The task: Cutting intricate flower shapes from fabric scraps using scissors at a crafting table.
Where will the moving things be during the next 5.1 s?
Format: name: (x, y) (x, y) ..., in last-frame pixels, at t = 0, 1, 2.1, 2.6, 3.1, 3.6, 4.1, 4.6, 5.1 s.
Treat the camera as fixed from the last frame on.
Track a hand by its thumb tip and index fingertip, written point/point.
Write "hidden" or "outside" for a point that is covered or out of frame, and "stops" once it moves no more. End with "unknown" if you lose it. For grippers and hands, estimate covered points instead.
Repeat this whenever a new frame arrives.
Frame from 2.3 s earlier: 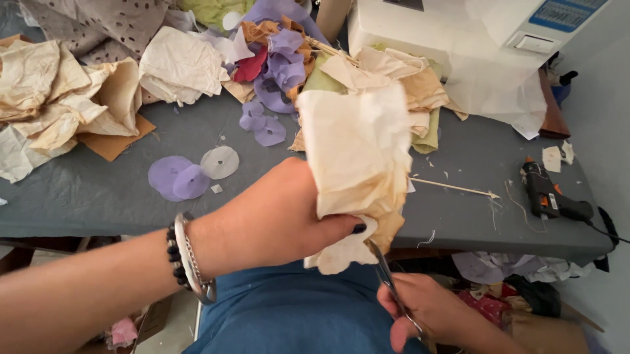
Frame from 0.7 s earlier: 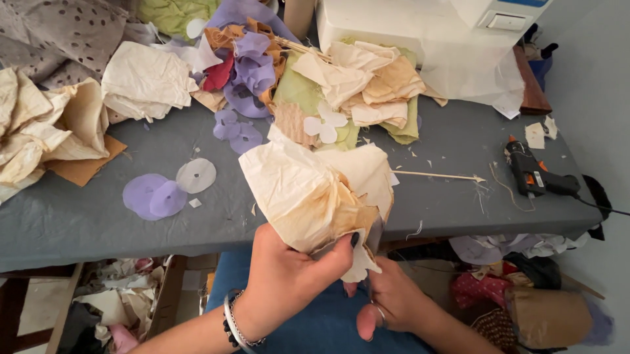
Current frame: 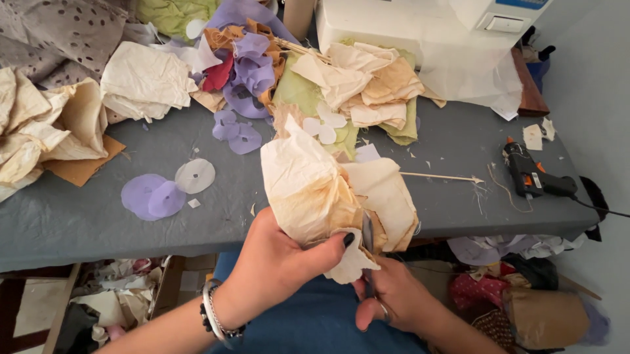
silver metal scissors: (369, 254) (380, 269) (380, 280) (470, 263) (342, 183) (262, 131) (264, 123) (313, 111) (460, 123)
cream stained fabric with flower template: (325, 200) (343, 199) (345, 215) (350, 222) (298, 211) (270, 214) (262, 204) (260, 200) (282, 186)
left hand: (342, 236)/(343, 213) (338, 243)/(342, 224) (320, 258)/(311, 227) (329, 266)/(334, 239) (288, 221)/(287, 190) (266, 193)/(259, 178) (255, 188)/(254, 157) (264, 238)/(257, 191) (250, 180)/(253, 160)
right hand: (368, 318)/(362, 294) (389, 326)/(366, 228) (412, 348)/(403, 315) (361, 282)/(408, 246) (305, 213)/(332, 170) (283, 202)/(295, 151) (282, 193)/(290, 151) (297, 196)/(308, 153) (382, 188)/(409, 151)

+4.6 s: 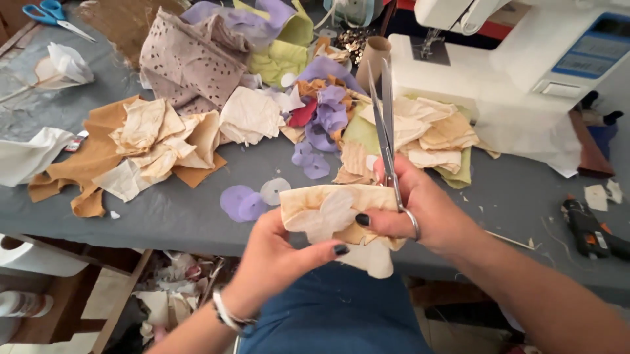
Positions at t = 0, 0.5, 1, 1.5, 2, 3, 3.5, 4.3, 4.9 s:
silver metal scissors: (388, 152) (519, 174) (394, 273) (399, 254) (405, 253) (393, 245) (391, 244) (395, 246) (392, 253)
cream stained fabric with flower template: (337, 218) (360, 208) (378, 173) (406, 191) (401, 195) (403, 212) (381, 209) (376, 208) (380, 217)
left hand: (342, 248)/(337, 210) (338, 199)/(339, 185) (364, 169)/(359, 151) (387, 192)/(387, 173) (393, 202)/(394, 183) (396, 211)/(396, 198) (377, 209)/(354, 219) (377, 212)/(349, 221) (384, 229)/(383, 212)
right hand: (367, 220)/(378, 186) (442, 223)/(470, 193) (420, 328)/(392, 334) (428, 327)/(381, 303) (425, 324)/(373, 292) (378, 307)/(383, 281) (377, 305)/(385, 280) (387, 310)/(382, 285) (395, 321)/(367, 280)

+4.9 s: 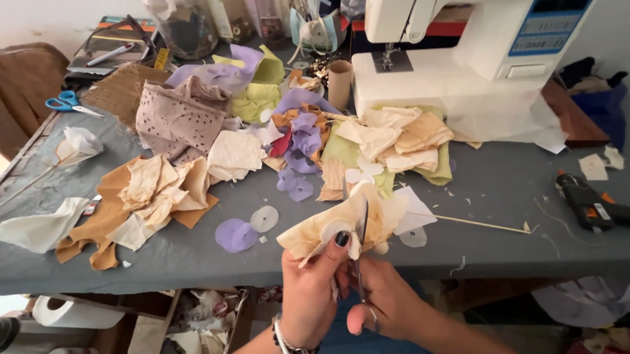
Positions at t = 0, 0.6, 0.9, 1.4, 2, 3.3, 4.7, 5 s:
silver metal scissors: (359, 258) (355, 252) (357, 247) (358, 248) (354, 250) (351, 250) (397, 173) (397, 169)
cream stained fabric with flower template: (340, 226) (342, 223) (342, 223) (334, 227) (317, 226) (302, 234) (329, 201) (329, 186)
left hand: (343, 237)/(345, 221) (345, 233)/(346, 217) (343, 236)/(343, 230) (334, 235)/(338, 235) (315, 237)/(320, 224) (311, 240)/(322, 227) (317, 209)/(311, 179) (316, 209)/(335, 212)
right hand: (359, 321)/(347, 287) (349, 304)/(350, 281) (350, 304)/(348, 278) (351, 309)/(361, 287) (347, 309)/(361, 287) (346, 311)/(355, 286) (335, 198)/(344, 181) (346, 186)/(348, 189)

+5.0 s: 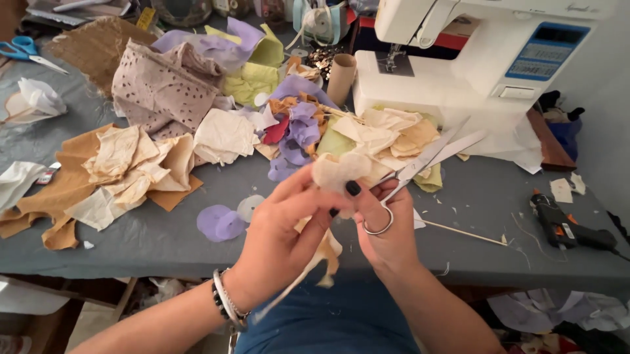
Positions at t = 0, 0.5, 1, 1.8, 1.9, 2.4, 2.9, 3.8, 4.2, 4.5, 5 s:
silver metal scissors: (409, 172) (360, 209) (368, 218) (362, 222) (363, 222) (366, 227) (373, 224) (371, 224) (378, 222) (387, 197) (383, 197)
cream stained fabric with flower template: (341, 182) (322, 146) (320, 144) (338, 174) (337, 174) (341, 175) (347, 185) (345, 187) (360, 189) (372, 200) (370, 204)
left hand: (328, 205)/(351, 210) (322, 166)/(332, 144) (324, 155)/(327, 138) (340, 192)/(348, 169) (338, 192)/(343, 174) (341, 194)/(351, 174) (348, 200)/(355, 181) (332, 200)/(348, 188) (363, 227)/(367, 181) (374, 258)/(372, 194) (374, 258)/(368, 196)
right hand: (354, 183)/(355, 187) (354, 255)/(339, 231) (367, 268)/(356, 254) (353, 266)/(358, 247) (354, 265)/(361, 250) (365, 271)/(364, 255) (369, 269)/(371, 255) (366, 275)/(381, 259) (385, 276)/(367, 259) (368, 269)/(359, 255) (371, 273)/(370, 261)

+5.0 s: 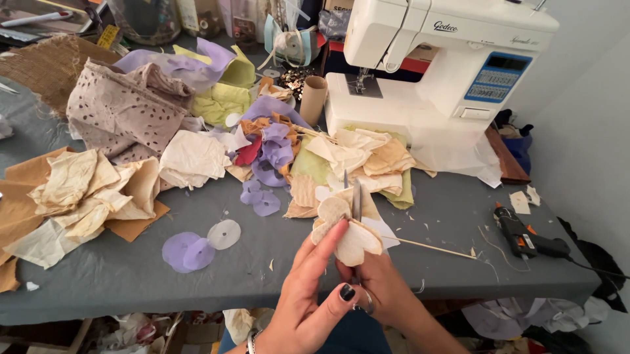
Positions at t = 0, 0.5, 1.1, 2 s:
silver metal scissors: (357, 221) (363, 229) (369, 237) (406, 191)
cream stained fabric with flower template: (345, 230) (343, 233) (328, 224) (200, 231)
left hand: (350, 287)/(342, 221) (339, 290)/(346, 226) (319, 270)/(336, 221) (193, 241)/(206, 234)
right hand: (349, 299)/(347, 285) (363, 301)/(364, 282) (364, 297)/(378, 276) unknown

